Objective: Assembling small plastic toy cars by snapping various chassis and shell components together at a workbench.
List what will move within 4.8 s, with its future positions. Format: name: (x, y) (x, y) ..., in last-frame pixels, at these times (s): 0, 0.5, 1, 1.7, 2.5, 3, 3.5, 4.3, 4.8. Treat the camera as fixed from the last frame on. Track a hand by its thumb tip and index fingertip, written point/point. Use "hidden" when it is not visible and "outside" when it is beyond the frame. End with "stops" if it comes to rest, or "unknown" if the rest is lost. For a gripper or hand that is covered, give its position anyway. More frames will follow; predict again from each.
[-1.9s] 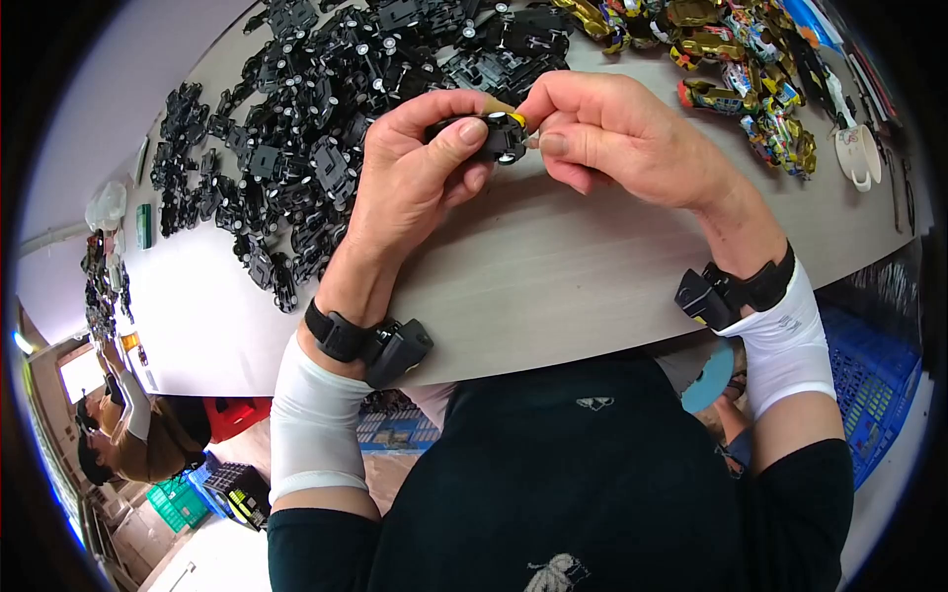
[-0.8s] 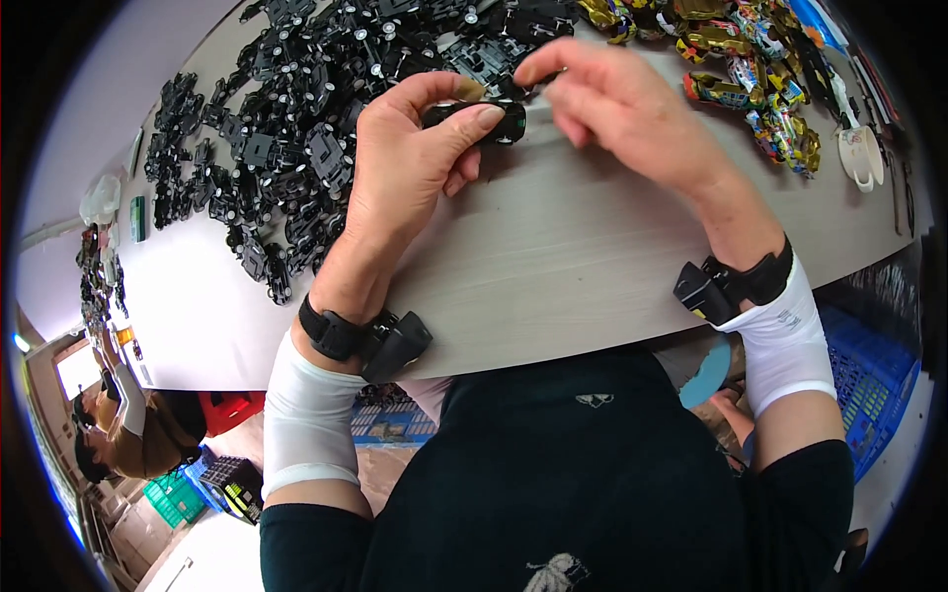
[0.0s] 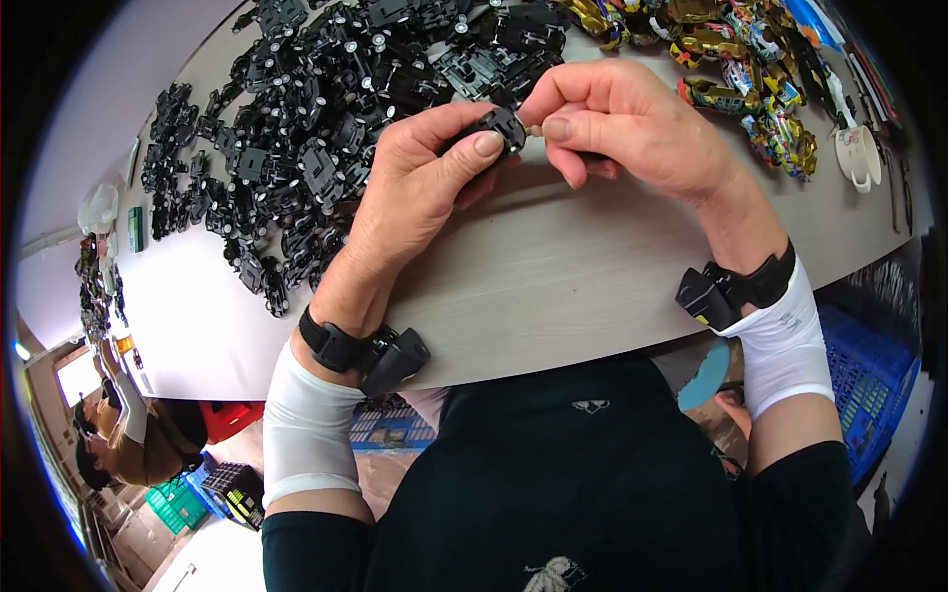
assembled toy car with black underside: (486, 136) (490, 143) (490, 135) (374, 322) hidden hidden hidden hidden hidden
small metal prying tool: (551, 136) (542, 141) (507, 205) (466, 284) hidden hidden hidden (524, 193) hidden
heap of black toy car chassis: (338, 107) (338, 107) (338, 107) (338, 107) (342, 55) (379, 32) (399, 28) stops
black toy car chassis: hidden hidden hidden hidden hidden hidden hidden (407, 163) (446, 103)
left hand: (500, 136)/(512, 122) (507, 140)/(519, 129) (504, 129)/(511, 124) (248, 39)/outside (298, 122)/(250, 132) (354, 50)/(325, 56) (440, 199)/(398, 180) (391, 185)/(405, 131) (426, 87)/(448, 62)
right hand: (545, 126)/(528, 140) (540, 136)/(539, 148) (530, 113)/(531, 121) (476, 306)/(447, 279) (349, 181)/(338, 171) (453, 71)/(434, 66) (548, 158)/(539, 153) (453, 178)/(462, 192) (677, 86)/(679, 60)

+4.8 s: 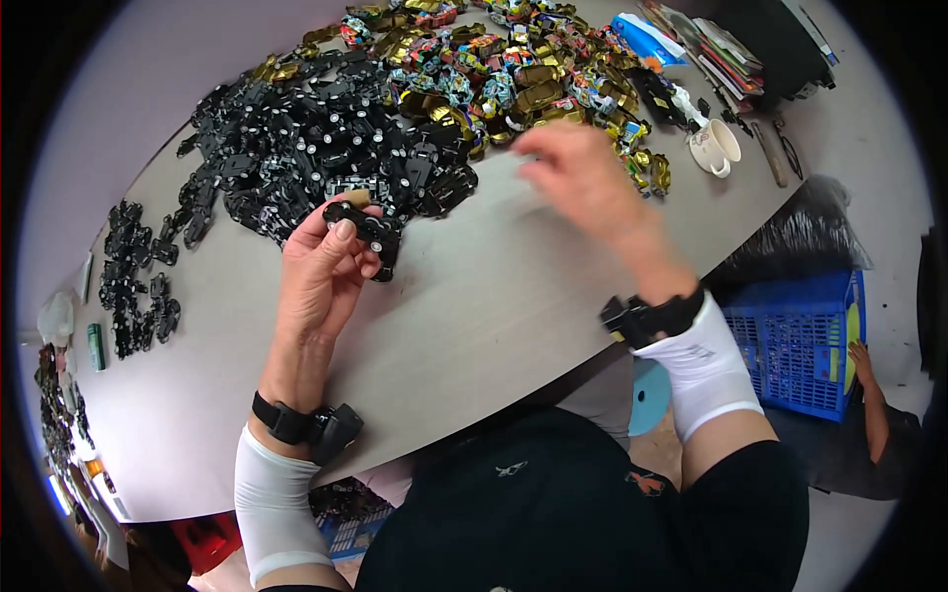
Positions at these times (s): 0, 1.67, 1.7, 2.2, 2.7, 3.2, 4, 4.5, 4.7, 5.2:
small metal prying tool: hidden (465, 198) (466, 197) (464, 202) (456, 211) (448, 220) (450, 238) (423, 251) (422, 248) (421, 240)
black toy car chassis: (360, 229) (378, 239) (378, 239) (382, 239) (382, 252) (377, 251) (373, 247) (374, 252) (378, 256) (383, 250)
yellow and blue toy car shell: hidden (413, 215) (413, 215) (412, 219) (391, 239) (401, 235) (388, 227) stops
left hand: (345, 219)/(356, 196) (374, 245)/(374, 205) (375, 245)/(375, 204) (380, 244)/(378, 204) (407, 259)/(385, 212) (396, 242)/(395, 225) (368, 241)/(379, 222) (374, 247)/(381, 226) (381, 250)/(388, 229) (395, 245)/(398, 234)
right hand: (525, 169)/(523, 148) (424, 230)/(408, 208) (424, 229)/(409, 208) (427, 232)/(411, 205) (415, 254)/(390, 223) (410, 248)/(408, 240) (466, 232)/(464, 211) (428, 247)/(419, 247) (427, 247)/(420, 249) (427, 236)/(430, 237)

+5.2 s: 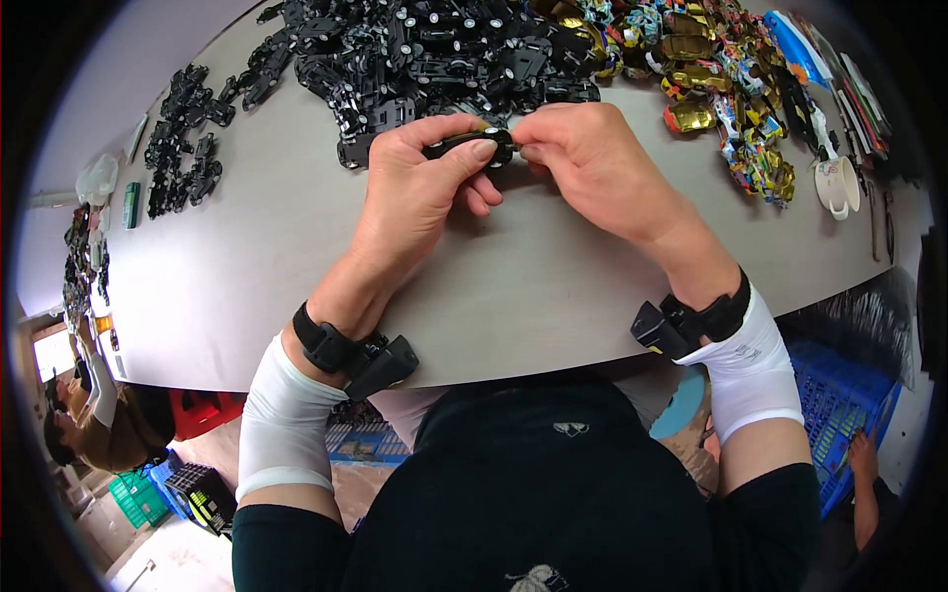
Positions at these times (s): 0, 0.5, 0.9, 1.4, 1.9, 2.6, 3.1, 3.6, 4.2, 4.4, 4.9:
black toy car chassis: (474, 148) (450, 139) (483, 153) (480, 155) (477, 153) (521, 228) hidden hidden hidden hidden hidden
yellow and blue toy car shell: (489, 130) (428, 105) (495, 134) (496, 132) (502, 178) (509, 254) (404, 251) (316, 251) stops
black toy car chassis: hidden hidden hidden hidden hidden (485, 160) (483, 157) (488, 160) (472, 155) (460, 175) (493, 139)
left hand: (490, 146)/(497, 136) (458, 130)/(453, 102) (489, 155)/(501, 129) (490, 152)/(499, 136) (486, 153)/(499, 147) (438, 109)/(445, 91) (422, 121)/(435, 110) (447, 157)/(472, 114) (481, 167)/(489, 109) (468, 188)/(487, 158) (479, 141)/(486, 119)
right hand: (530, 148)/(533, 151) (533, 154)/(504, 147) (539, 146)/(525, 148) (533, 144)/(527, 140) (519, 146)/(524, 145) (561, 232)/(548, 197) (502, 186)/(506, 169) (537, 150)/(504, 128) (505, 170)/(490, 176) (499, 185)/(481, 192) (512, 154)/(523, 141)

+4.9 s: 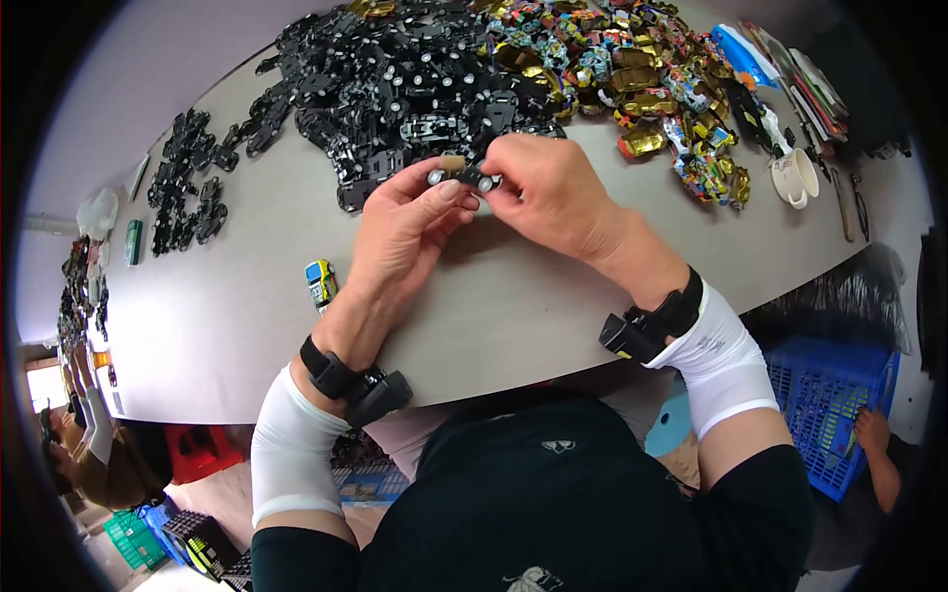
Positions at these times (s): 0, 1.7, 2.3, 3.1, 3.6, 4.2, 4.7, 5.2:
small metal prying tool: hidden hidden (562, 136) (530, 189) (529, 195) (493, 198) hidden hidden
black toy car chassis: (465, 179) (446, 191) (443, 178) (463, 191) (456, 200) (441, 192) (443, 196) (444, 200)
red and gold toy car shell: (643, 142) (490, 194) (503, 155) (474, 183) (475, 190) (473, 183) (463, 178) (441, 170)
left hand: (454, 183)/(459, 163) (437, 192)/(462, 168) (445, 186)/(452, 150) (479, 214)/(473, 172) (456, 186)/(461, 169) (444, 187)/(449, 168) (458, 190)/(460, 177) (459, 195)/(463, 182)
right hand: (482, 191)/(491, 180) (516, 188)/(470, 164) (508, 162)/(499, 139) (489, 205)/(495, 178) (481, 224)/(488, 199) (502, 196)/(490, 202) (492, 194)/(491, 190) (488, 200)/(494, 200)

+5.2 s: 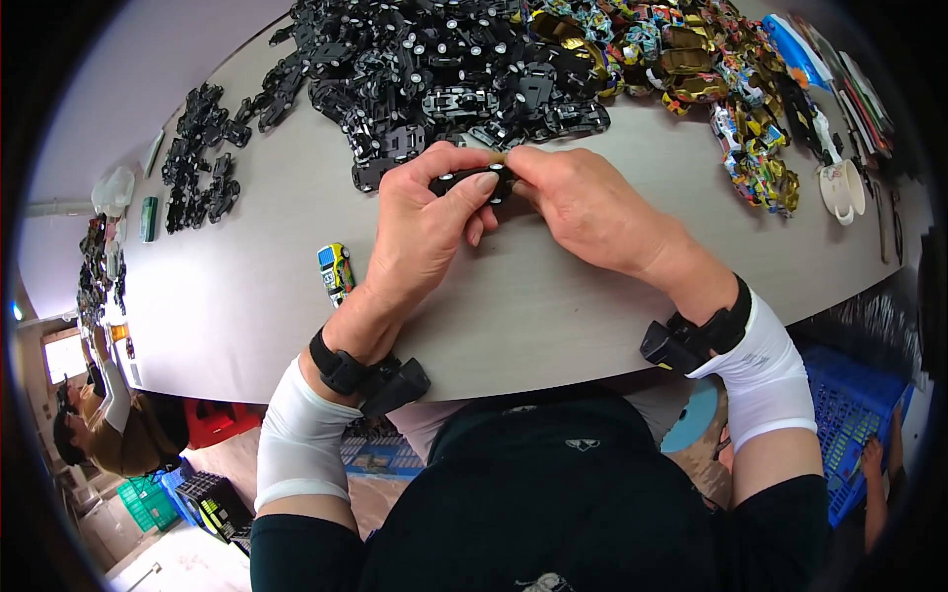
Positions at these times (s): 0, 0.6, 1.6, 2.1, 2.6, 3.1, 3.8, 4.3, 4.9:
small metal prying tool: hidden hidden (531, 189) hidden hidden hidden hidden (570, 131) (600, 132)
yellow and blue toy car shell: (336, 272) (336, 272) (336, 272) (336, 272) hidden hidden (308, 365) (272, 393) (272, 393)
black toy car chassis: (474, 184) (446, 175) (498, 198) (489, 173) (504, 205) hidden hidden hidden hidden
red and gold toy car shell: (472, 148) (437, 137) hidden hidden (487, 221) hidden hidden hidden hidden
black toy car chassis: hidden hidden hidden hidden hidden hidden (309, 192) (306, 189) (533, 161)
left hand: (492, 178)/(496, 162) (472, 170)/(477, 146) (519, 209)/(531, 200) (510, 182)/(512, 190) (383, 156)/(383, 79) (444, 158)/(454, 147) (327, 353)/(324, 319) (303, 196)/(307, 165) (516, 144)/(541, 163)
right hand: (524, 184)/(531, 184) (549, 168)/(539, 177) (536, 188)/(536, 192) (524, 160)/(523, 155) (526, 238)/(505, 202) (536, 128)/(540, 122) (539, 141)/(542, 136) (536, 147)/(538, 145) (543, 142)/(535, 133)

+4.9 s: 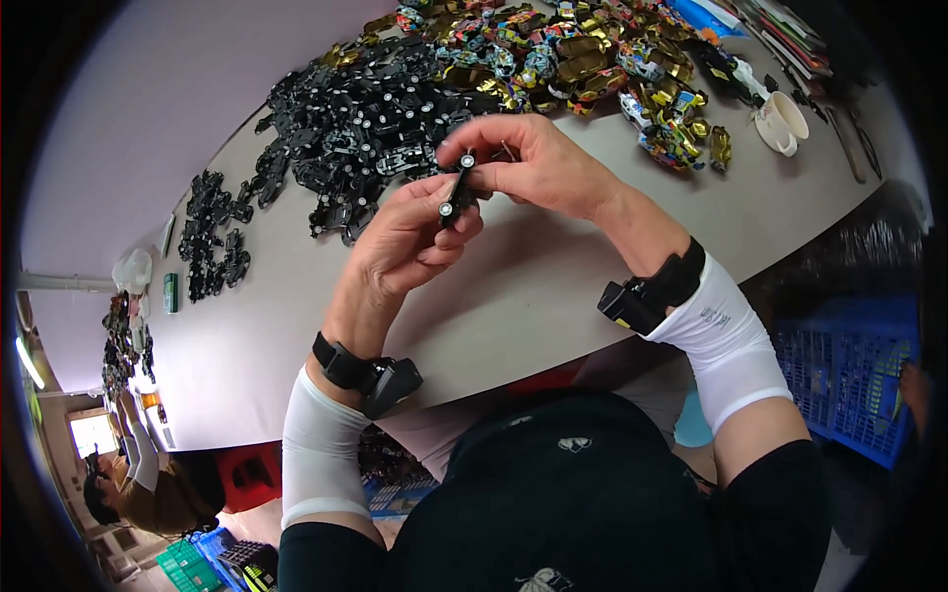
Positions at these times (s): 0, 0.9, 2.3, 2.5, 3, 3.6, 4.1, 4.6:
small metal prying tool: (508, 151) hidden hidden (463, 184) (473, 165) (485, 144) (483, 176) (473, 195)
black toy car chassis: (458, 188) (427, 218) (382, 203) (382, 200) (394, 203) (393, 194) (410, 193) (425, 205)
yellow and gold patterned toy car shell: hidden (619, 148) (456, 164) (431, 213) (445, 205) (441, 164) (433, 177) (431, 194)
left hand: (448, 179)/(473, 190) (418, 222)/(440, 201) (351, 167)/(415, 157) (337, 171)/(410, 146) (385, 203)/(412, 164) (389, 201)/(406, 170) (422, 208)/(427, 178) (437, 212)/(442, 190)
right hand: (464, 172)/(458, 167) (622, 144)/(625, 145) (462, 177)/(438, 156) (436, 225)/(417, 206) (446, 199)/(428, 197) (441, 171)/(436, 150) (444, 198)/(440, 170) (444, 214)/(433, 186)

